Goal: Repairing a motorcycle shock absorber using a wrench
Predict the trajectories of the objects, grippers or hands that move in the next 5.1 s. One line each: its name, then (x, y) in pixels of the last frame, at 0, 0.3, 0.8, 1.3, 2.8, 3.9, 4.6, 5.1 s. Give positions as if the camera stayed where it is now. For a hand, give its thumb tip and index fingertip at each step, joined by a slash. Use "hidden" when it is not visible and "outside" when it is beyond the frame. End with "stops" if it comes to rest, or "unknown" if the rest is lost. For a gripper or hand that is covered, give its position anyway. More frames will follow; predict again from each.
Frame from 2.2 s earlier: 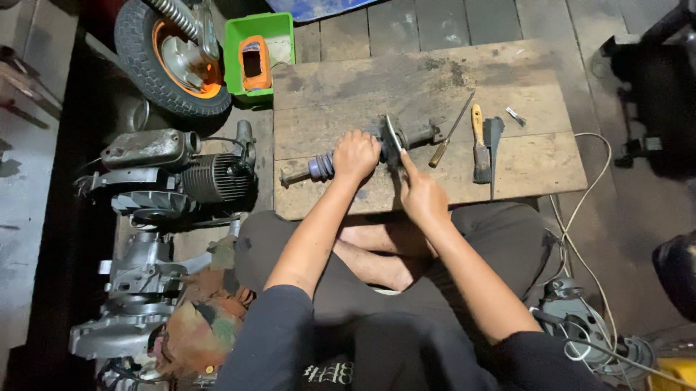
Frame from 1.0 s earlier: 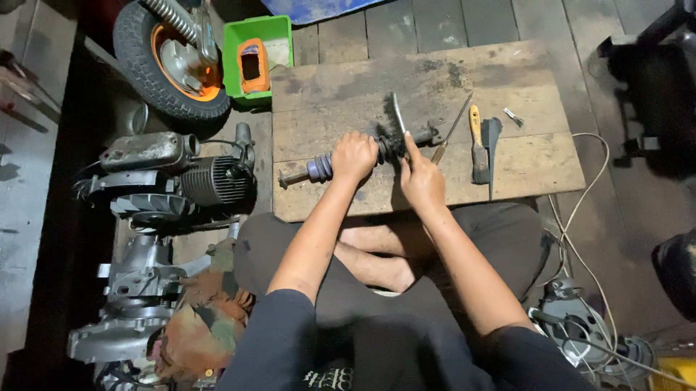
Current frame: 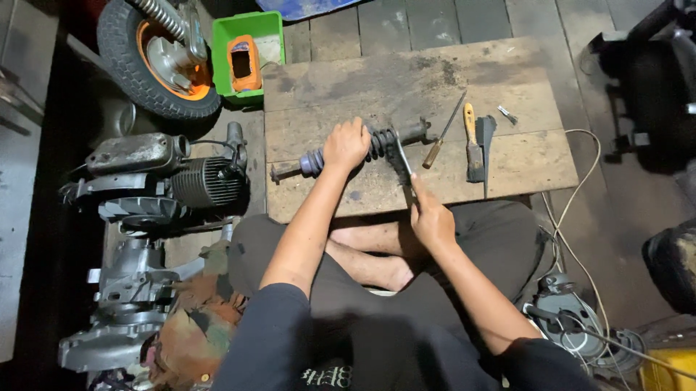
wire brush with red handle: (409, 172) (405, 135) (409, 160) (406, 171) (409, 160) (404, 153) (405, 157) (401, 136)
right hand: (416, 206)/(413, 174) (406, 167)/(407, 138) (412, 191)/(411, 164) (413, 206)/(411, 178) (411, 189)/(411, 163) (408, 186)/(406, 154) (407, 192)/(407, 161) (401, 168)/(403, 139)

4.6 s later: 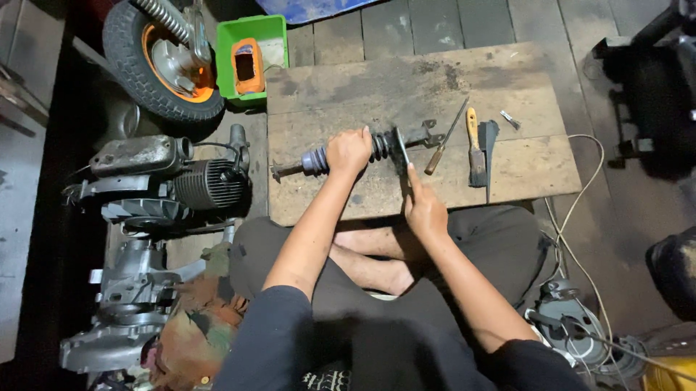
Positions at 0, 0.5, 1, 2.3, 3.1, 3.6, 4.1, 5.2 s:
wire brush with red handle: (407, 162) (404, 141) (412, 147) (407, 161) (405, 134) (406, 161) (408, 167) (404, 154)
left hand: (367, 131)/(360, 143) (365, 130)/(360, 141) (366, 130)/(358, 136) (364, 118)/(356, 129) (363, 120)/(355, 128) (365, 121)/(357, 130) (364, 120)/(356, 129) (364, 129)/(358, 137)
right hand: (409, 196)/(409, 165) (403, 172)/(406, 143) (416, 179)/(416, 151) (410, 193)/(411, 165) (402, 168)/(406, 137) (408, 190)/(408, 163) (408, 197)/(410, 170) (406, 184)/(406, 155)

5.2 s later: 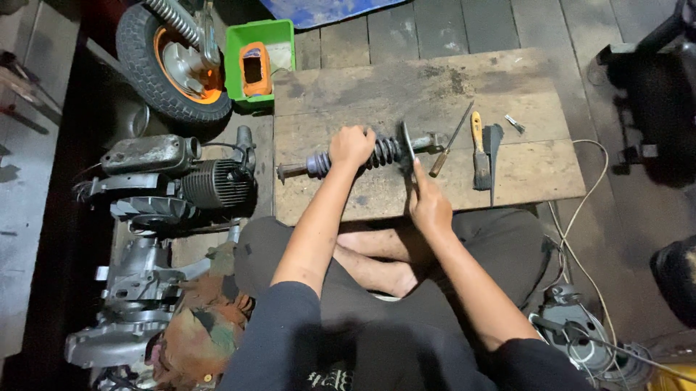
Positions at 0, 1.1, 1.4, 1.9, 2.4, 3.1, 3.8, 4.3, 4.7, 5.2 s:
wire brush with red handle: (412, 157) (400, 137) (403, 171) (400, 157) (402, 157) (447, 132) (496, 91) (486, 73) (467, 86) (490, 129)
right hand: (414, 188)/(414, 159) (398, 169)/(401, 142) (405, 203)/(405, 176) (401, 188)/(401, 160) (405, 189)/(405, 161) (460, 149)/(466, 134) (505, 81)/(534, 66) (493, 47)/(506, 58) (471, 77)/(476, 68) (497, 137)/(520, 124)

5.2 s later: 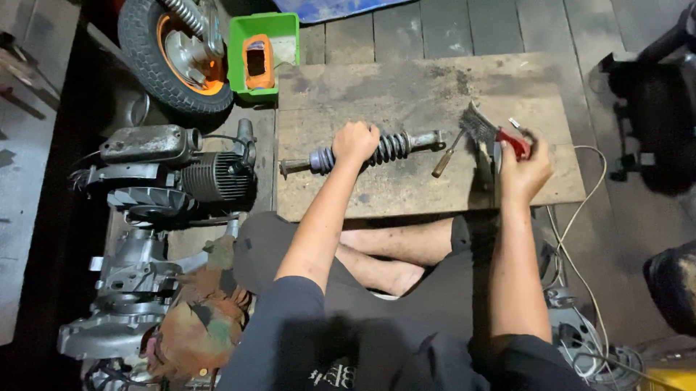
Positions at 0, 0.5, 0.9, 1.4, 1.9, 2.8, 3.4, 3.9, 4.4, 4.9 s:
wire brush with red handle: (496, 133) (485, 134) (411, 122) (410, 161) (411, 163) (412, 158) (406, 149) (406, 136) (418, 164) (417, 177)
right hand: (502, 142)/(526, 129) (477, 156)/(487, 149) (404, 148)/(415, 119) (414, 191)/(414, 163) (411, 193)/(413, 166) (413, 190)/(416, 161) (409, 181)/(409, 153) (407, 165)/(409, 139) (422, 194)/(423, 169) (422, 204)/(422, 180)

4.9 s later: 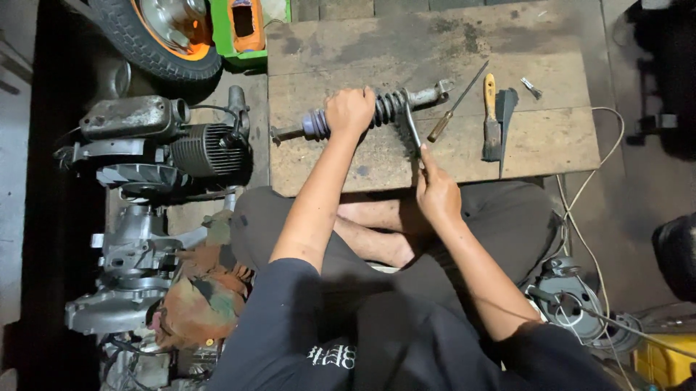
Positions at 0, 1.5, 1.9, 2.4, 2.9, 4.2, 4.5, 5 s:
wire brush with red handle: (418, 143) (415, 122) (415, 127) (411, 123) (406, 107) (416, 130) (407, 106) (405, 104)
right hand: (423, 172)/(423, 146) (417, 160)/(420, 127) (418, 166)/(418, 131) (418, 158)/(415, 125) (410, 145)/(409, 111) (421, 164)/(419, 134) (410, 139)/(410, 109) (408, 139)/(409, 108)

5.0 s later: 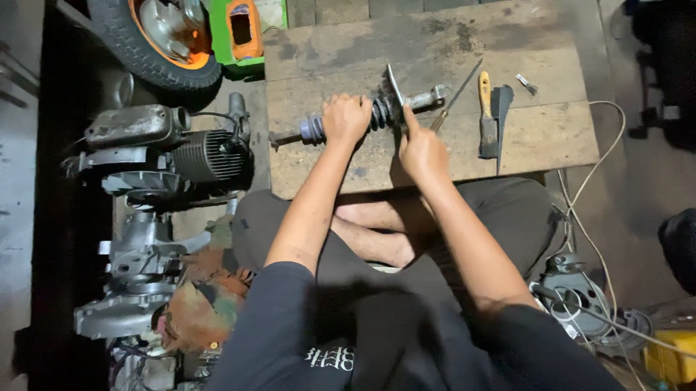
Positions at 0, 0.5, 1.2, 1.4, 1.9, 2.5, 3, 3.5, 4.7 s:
wire brush with red handle: (401, 104) (408, 129) (453, 117) (428, 126) (423, 118) (425, 108) (421, 93) (421, 100) (421, 103)
left hand: (365, 98)/(358, 106) (363, 98)/(358, 107) (369, 115)/(363, 112) (369, 109)/(362, 107) stops
right hand: (405, 139)/(406, 109) (411, 166)/(413, 133) (447, 144)/(456, 124) (427, 155)/(432, 127) (422, 153)/(423, 119) (423, 139)/(428, 110) (419, 124)/(423, 93) (418, 132)/(422, 102) (420, 133)/(424, 105)

